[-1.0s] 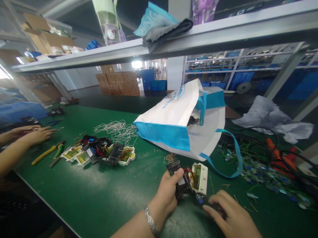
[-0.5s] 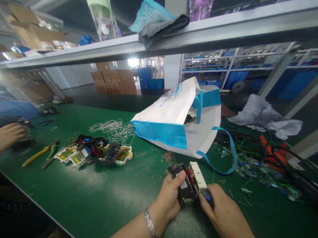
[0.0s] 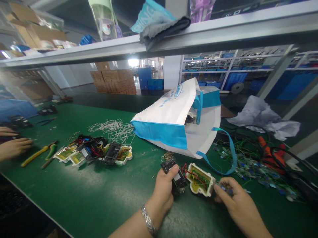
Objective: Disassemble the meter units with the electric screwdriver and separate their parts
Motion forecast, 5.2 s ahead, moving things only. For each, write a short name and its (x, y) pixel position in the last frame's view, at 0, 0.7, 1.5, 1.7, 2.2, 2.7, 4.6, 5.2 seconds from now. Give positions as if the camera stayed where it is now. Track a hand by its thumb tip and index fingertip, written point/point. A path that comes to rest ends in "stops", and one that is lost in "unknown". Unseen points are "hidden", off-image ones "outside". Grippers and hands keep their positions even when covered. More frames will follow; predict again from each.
black and cream meter unit: (188, 177) (187, 177) (187, 176) (188, 177) (190, 180) (194, 189) (198, 188) (196, 186)
small blue-handled screwdriver: (223, 189) (217, 196) (220, 202) (222, 198) hidden hidden hidden hidden
left hand: (178, 164)/(175, 166) (180, 168)/(176, 164) (191, 188)/(189, 185) (192, 190)/(191, 187) (187, 194)/(183, 164) (183, 200)/(195, 172) (176, 180)/(180, 167) (178, 181)/(177, 162)
right hand: (215, 183)/(218, 186) (210, 190)/(216, 197) (211, 198)/(212, 204) (212, 194)/(215, 200) (216, 183)/(218, 195) (219, 189)/(222, 203) (260, 165)/(263, 158) (225, 186)/(221, 183)

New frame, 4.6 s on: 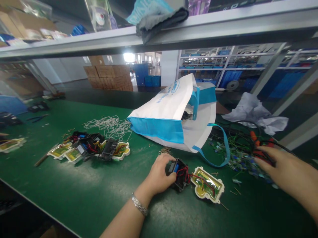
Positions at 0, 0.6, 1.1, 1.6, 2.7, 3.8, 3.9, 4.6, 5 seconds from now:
black and cream meter unit: (194, 180) (192, 179) (192, 179) (192, 180) (194, 181) (195, 181) (196, 181) (195, 180) (187, 176)
black corded electric screwdriver: (291, 174) (291, 174) (290, 177) (287, 180) (212, 157) hidden hidden (283, 197) (283, 197)
thin white rubber gasket: hidden hidden hidden hidden hidden hidden hidden (206, 169) (208, 195)
left hand: (173, 173)/(177, 161) (175, 174)/(174, 157) (177, 177)/(175, 161) (176, 175)/(178, 161) (184, 194)/(184, 175) (189, 180)/(189, 177) (195, 186)/(194, 181) (179, 170)/(176, 161) (166, 164)/(169, 162)
right hand: (251, 157)/(254, 151) (218, 177)/(215, 174) unknown

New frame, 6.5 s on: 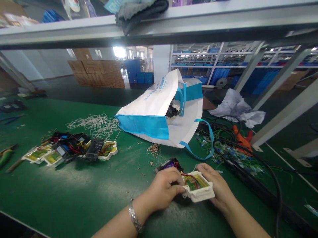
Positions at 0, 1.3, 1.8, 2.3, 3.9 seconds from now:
black and cream meter unit: (188, 181) (182, 172) (181, 177) (181, 177) (89, 173)
thin white rubber gasket: hidden (193, 195) (170, 169) hidden hidden
left hand: (188, 186)/(184, 191) (191, 191)/(189, 191) (168, 167)/(163, 170) (97, 120)/(87, 112) (82, 156)/(74, 150)
right hand: (196, 165)/(198, 171) (202, 200)/(200, 202) unknown

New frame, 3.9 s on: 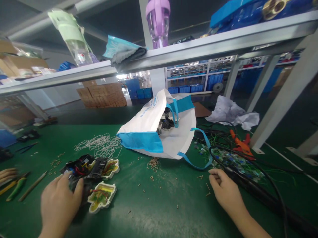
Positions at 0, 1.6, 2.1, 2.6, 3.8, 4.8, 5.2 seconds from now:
black and cream meter unit: (91, 193) hidden hidden (87, 199) stops
black and cream meter unit: hidden hidden (187, 149) (181, 190) (172, 191) (170, 191) (167, 186)
green seal wire: hidden hidden hidden hidden hidden (186, 183) (187, 175)
right hand: (210, 175)/(209, 174) (218, 180)/(208, 177) (220, 176)/(215, 169) (197, 191)/(188, 177) (203, 214)/(208, 228) (185, 176)/(188, 187) (189, 170)/(189, 173)

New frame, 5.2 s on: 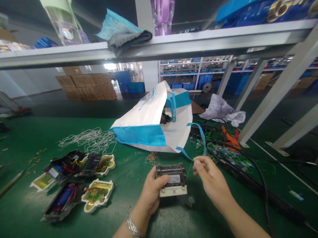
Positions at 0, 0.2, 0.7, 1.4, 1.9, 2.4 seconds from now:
black and cream meter unit: (171, 180) (169, 176) (140, 161) (184, 185) (199, 214) (185, 184)
black corded electric screwdriver: (257, 188) (257, 188) (257, 188) (244, 177) (247, 179) (285, 157)
left hand: (169, 175)/(167, 170) (165, 172)/(164, 167) (137, 157)/(137, 153) (187, 198)/(181, 179) (192, 212)/(195, 195) (185, 190)/(179, 171)
right hand: (193, 163)/(191, 166) (184, 181)/(182, 172) (205, 208)/(212, 223) (247, 178)/(240, 172) (248, 184)/(248, 179) (262, 159)/(263, 144)

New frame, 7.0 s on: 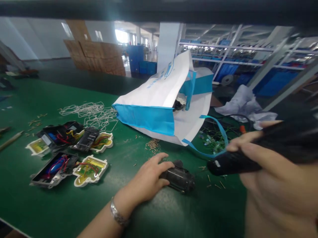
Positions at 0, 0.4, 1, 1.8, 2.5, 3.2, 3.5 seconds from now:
black and cream meter unit: (178, 177) (175, 177) (177, 176) (180, 174) (186, 181) (187, 175) (185, 176)
black corded electric screwdriver: hidden (291, 140) outside (273, 153) (280, 199) stops
left hand: (166, 181)/(175, 167) (167, 180)/(174, 169) (168, 180)/(175, 168) (175, 185)/(174, 171) (191, 188)/(183, 170) (184, 180)/(178, 165) (178, 172)/(173, 160)

